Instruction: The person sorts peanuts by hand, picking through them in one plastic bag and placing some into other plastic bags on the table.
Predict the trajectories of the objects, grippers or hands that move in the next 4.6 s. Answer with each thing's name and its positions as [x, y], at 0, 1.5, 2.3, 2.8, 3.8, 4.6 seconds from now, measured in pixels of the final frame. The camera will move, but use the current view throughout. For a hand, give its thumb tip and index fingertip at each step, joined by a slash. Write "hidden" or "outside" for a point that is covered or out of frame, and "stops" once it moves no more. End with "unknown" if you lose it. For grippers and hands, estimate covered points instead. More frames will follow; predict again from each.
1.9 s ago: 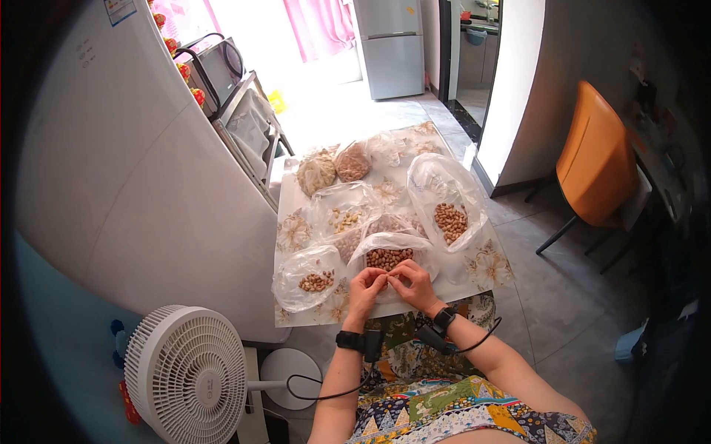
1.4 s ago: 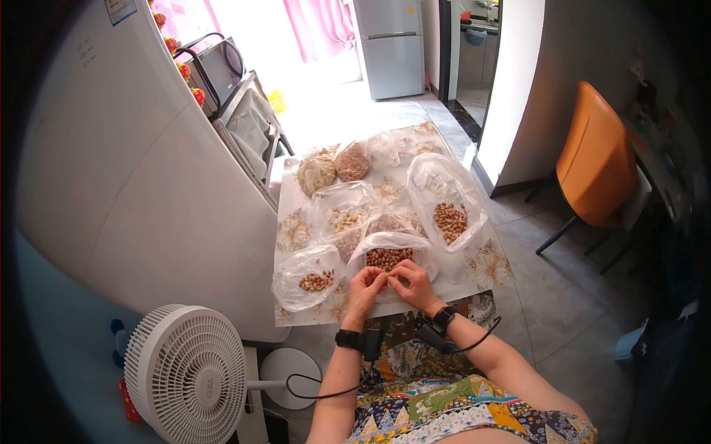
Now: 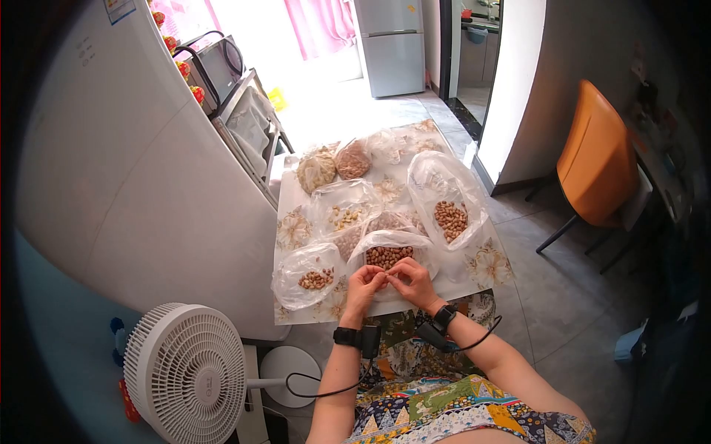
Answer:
peanut: [387, 272] [390, 271] [389, 271] [392, 272] [398, 273] [405, 255]
right hand: [390, 278]/[391, 273] [391, 275]/[394, 272] [391, 274]/[394, 273] [392, 277]/[394, 273] [401, 278]/[402, 273] [405, 256]/[413, 252]

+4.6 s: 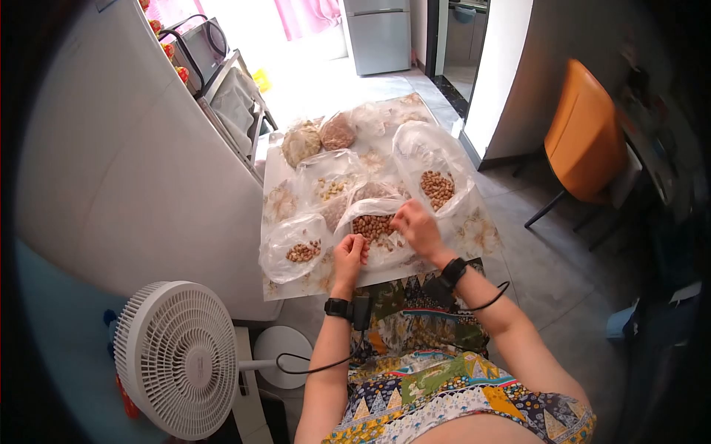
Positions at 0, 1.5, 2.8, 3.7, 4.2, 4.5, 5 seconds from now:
left hand: [359, 234]/[366, 241] [357, 247]/[356, 250] [351, 260]/[344, 250] [375, 246]/[372, 245] stops
right hand: [392, 224]/[400, 220] [377, 247]/[377, 241] [410, 232]/[406, 226] [398, 245]/[400, 240] [395, 245]/[397, 239] [382, 248]/[383, 243] [383, 248]/[384, 242]

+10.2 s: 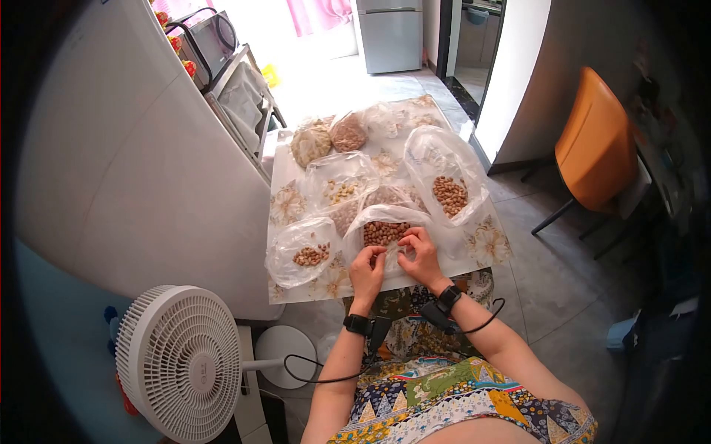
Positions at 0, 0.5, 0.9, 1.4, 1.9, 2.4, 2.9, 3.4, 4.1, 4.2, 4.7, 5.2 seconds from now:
peanut: [386, 251] [386, 251] [390, 252] [392, 252] [390, 253] [390, 251] [389, 252] [301, 249] hidden hidden hidden hidden
left hand: [382, 252]/[382, 249] [384, 253]/[383, 251] [388, 254]/[386, 252] [388, 255]/[386, 253] [388, 253]/[384, 253] [386, 253]/[384, 251] [385, 254]/[383, 251] [304, 250]/[300, 246] [370, 252]/[368, 250] stops
right hand: [400, 253]/[401, 244] [398, 255]/[404, 248] [394, 255]/[400, 249] [396, 253]/[397, 252] [394, 259]/[396, 252] [397, 255]/[398, 250] [395, 258]/[398, 253] [398, 255]/[401, 254] [404, 245]/[401, 227] [403, 244]/[399, 228] [400, 247]/[401, 239] [400, 247]/[405, 241]

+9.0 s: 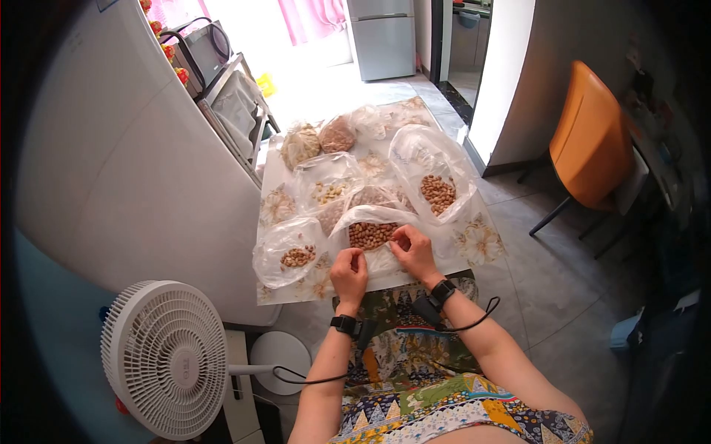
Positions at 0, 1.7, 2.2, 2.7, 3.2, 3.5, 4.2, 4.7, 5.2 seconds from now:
left hand: [360, 254]/[360, 252] [360, 253]/[359, 253] [360, 253]/[359, 254] [361, 254]/[360, 254] [360, 255]/[360, 254] [361, 255]/[360, 254] [381, 281]/[379, 280] [390, 388]/[425, 384] [387, 387]/[423, 387]

